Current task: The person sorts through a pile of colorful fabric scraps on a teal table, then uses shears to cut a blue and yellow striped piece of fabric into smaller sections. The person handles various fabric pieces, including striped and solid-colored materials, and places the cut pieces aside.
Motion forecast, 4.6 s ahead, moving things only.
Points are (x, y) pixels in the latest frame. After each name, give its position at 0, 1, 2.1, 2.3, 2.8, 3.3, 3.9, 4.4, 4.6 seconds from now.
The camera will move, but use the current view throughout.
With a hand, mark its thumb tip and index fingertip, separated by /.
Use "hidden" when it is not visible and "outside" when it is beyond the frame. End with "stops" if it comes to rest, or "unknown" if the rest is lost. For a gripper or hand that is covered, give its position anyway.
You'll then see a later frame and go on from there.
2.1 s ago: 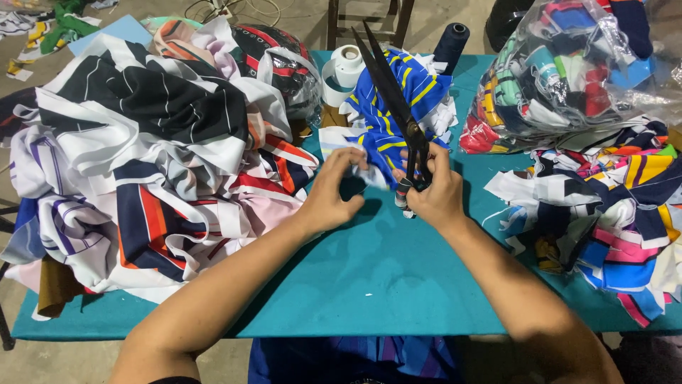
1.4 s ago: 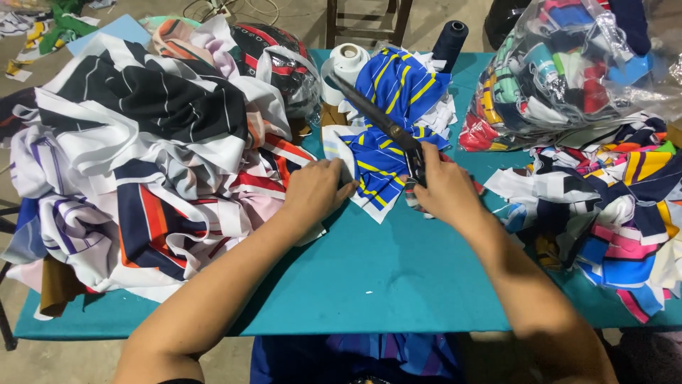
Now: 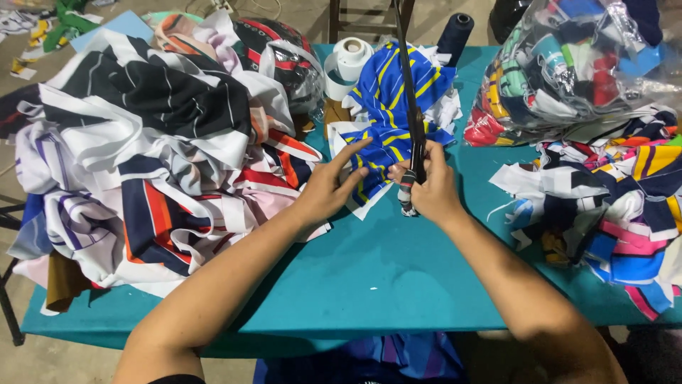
large black shears with cloth-wrapped handle: (415, 126) (408, 126) (425, 115) (415, 128) (407, 131) (419, 135) (406, 134) (433, 131) (419, 142)
left hand: (368, 175)/(377, 140) (371, 179)/(379, 160) (368, 162)/(379, 150) (368, 164)/(379, 148) (360, 165)/(379, 160) (362, 166)/(380, 156) (368, 170)/(378, 144) (369, 167)/(380, 147) (363, 162)/(368, 133)
right hand: (392, 165)/(411, 147) (386, 171)/(406, 150) (399, 161)/(422, 136) (395, 175)/(412, 137) (397, 177)/(415, 134) (421, 186)/(423, 145) (404, 186)/(416, 150) (427, 188)/(438, 147) (414, 193)/(410, 168)

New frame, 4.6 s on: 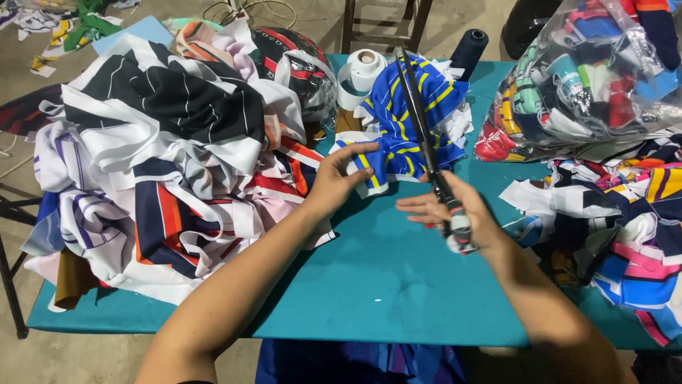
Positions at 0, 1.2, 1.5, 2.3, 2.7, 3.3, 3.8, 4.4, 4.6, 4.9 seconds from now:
large black shears with cloth-wrapped handle: (429, 155) (446, 133) (432, 137) (450, 133) (463, 123) (437, 238) (445, 225) (427, 248) (422, 246) (413, 231)
left hand: (373, 172)/(379, 144) (375, 172)/(390, 168) (370, 168)/(388, 162) (380, 180)/(406, 182) (390, 181)/(399, 172) (374, 158)/(379, 133) (363, 172)/(390, 168) (367, 150)/(367, 132) (368, 155)/(368, 127) (364, 155)/(362, 123)
right hand: (424, 206)/(420, 180) (402, 176)/(438, 148) (406, 178)/(435, 146) (428, 167)/(458, 141) (427, 153)/(466, 123) (460, 254)/(427, 278) (459, 276)/(433, 234) (474, 297)/(431, 310) (481, 303)/(414, 263) (461, 273)/(407, 254)

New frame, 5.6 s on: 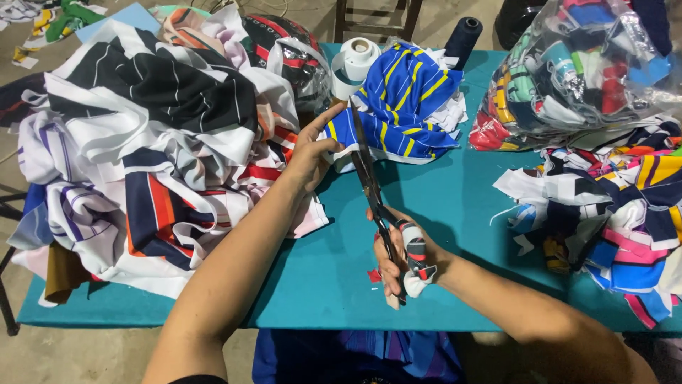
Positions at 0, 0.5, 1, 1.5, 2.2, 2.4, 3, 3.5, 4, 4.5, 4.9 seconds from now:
left hand: (343, 147)/(338, 102) (342, 153)/(340, 100) (352, 152)/(341, 101) (357, 154)/(343, 99) (355, 153)/(340, 99) (355, 151)/(341, 98) (350, 142)/(335, 93) (350, 146)/(336, 94) (352, 150)/(339, 94) (349, 136)/(339, 96) (352, 143)/(337, 91)
right hand: (389, 236)/(363, 218) (375, 246)/(360, 221) (375, 246)/(362, 222) (374, 245)/(365, 220) (370, 246)/(361, 216) stops

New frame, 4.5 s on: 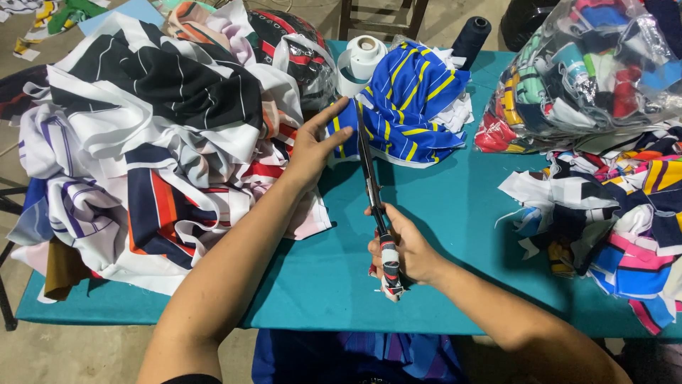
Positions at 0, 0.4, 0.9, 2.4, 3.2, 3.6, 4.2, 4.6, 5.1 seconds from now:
large black shears with cloth-wrapped handle: (374, 194) (375, 193) (377, 192) (373, 196) (502, 198) (471, 167) (411, 123) (425, 115) (437, 113)
left hand: (354, 137)/(344, 96) (357, 144)/(342, 91) (362, 155)/(346, 95) (342, 127)/(340, 100) (352, 153)/(360, 126) (354, 159)/(366, 139) (356, 141)/(353, 126) (330, 147)/(335, 120) (362, 171)/(365, 154)
right hand: (367, 248)/(364, 216) (369, 248)/(366, 216) (372, 244)/(367, 216) (370, 249)/(367, 216) (490, 252)/(513, 205) (464, 200)/(482, 176) (398, 167)/(421, 131) (418, 164)/(435, 125) (438, 166)/(451, 122)

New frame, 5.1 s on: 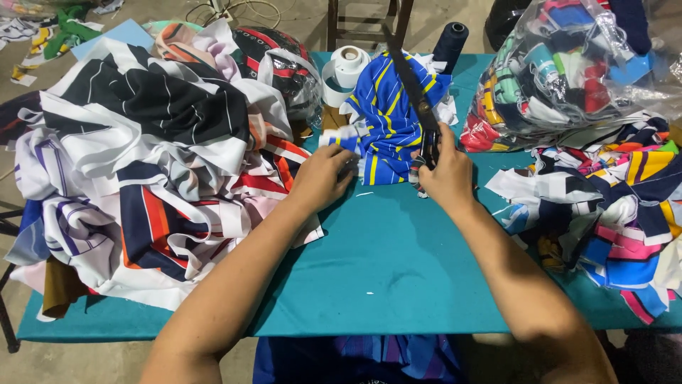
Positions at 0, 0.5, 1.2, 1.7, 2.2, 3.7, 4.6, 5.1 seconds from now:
large black shears with cloth-wrapped handle: (425, 115) (431, 110) (421, 117) (413, 120) (425, 116) (433, 109) (411, 125) (417, 116)
blue fabric with yellow stripes: (392, 119) (388, 123) (384, 136) stops
left hand: (355, 175)/(357, 158) (361, 183)/(360, 173) (346, 171)/(339, 161) (350, 137)/(344, 122) (346, 150)/(341, 124) (314, 135)/(315, 109) (347, 151)/(357, 129) (352, 163)/(367, 155)
right hand: (429, 166)/(439, 123) (405, 155)/(432, 123) (399, 159)/(425, 127) (394, 159)/(419, 127) (401, 157)/(429, 126) (410, 153)/(441, 122) (391, 172)/(417, 132) (398, 161)/(427, 128)

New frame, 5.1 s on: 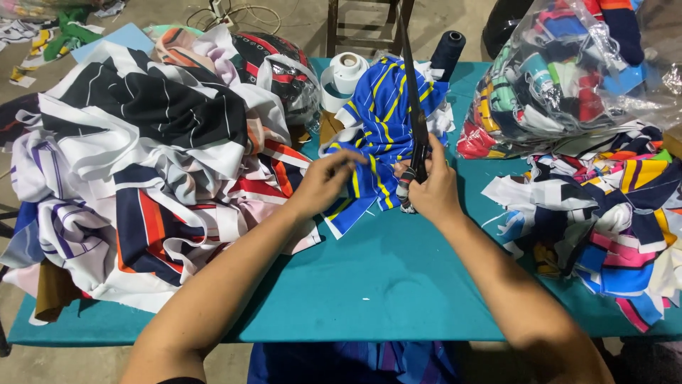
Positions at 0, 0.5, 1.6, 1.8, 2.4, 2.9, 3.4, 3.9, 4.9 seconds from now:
large black shears with cloth-wrapped handle: (417, 122) (411, 127) (397, 133) (401, 137) (415, 137) (408, 133) (410, 164) (403, 177) (383, 186)
blue fabric with yellow stripes: (384, 139) (382, 135) (385, 131) (386, 133) (388, 128) (391, 126) (391, 126) (392, 120) (394, 117)
left hand: (352, 168)/(367, 160) (343, 150)/(339, 128) (359, 176)/(378, 169) (355, 172)/(379, 171) (362, 154)/(376, 142) (359, 151)/(374, 136) (360, 151)/(366, 123) (348, 137)/(343, 108) (353, 146)/(336, 101)
right hand: (397, 166)/(427, 134) (391, 172)/(417, 136) (382, 180)/(405, 144) (383, 177)/(407, 142) (392, 175)/(407, 146) (391, 182)/(410, 139) (425, 190)/(398, 177) (450, 193)/(409, 239) (423, 218)/(386, 250)

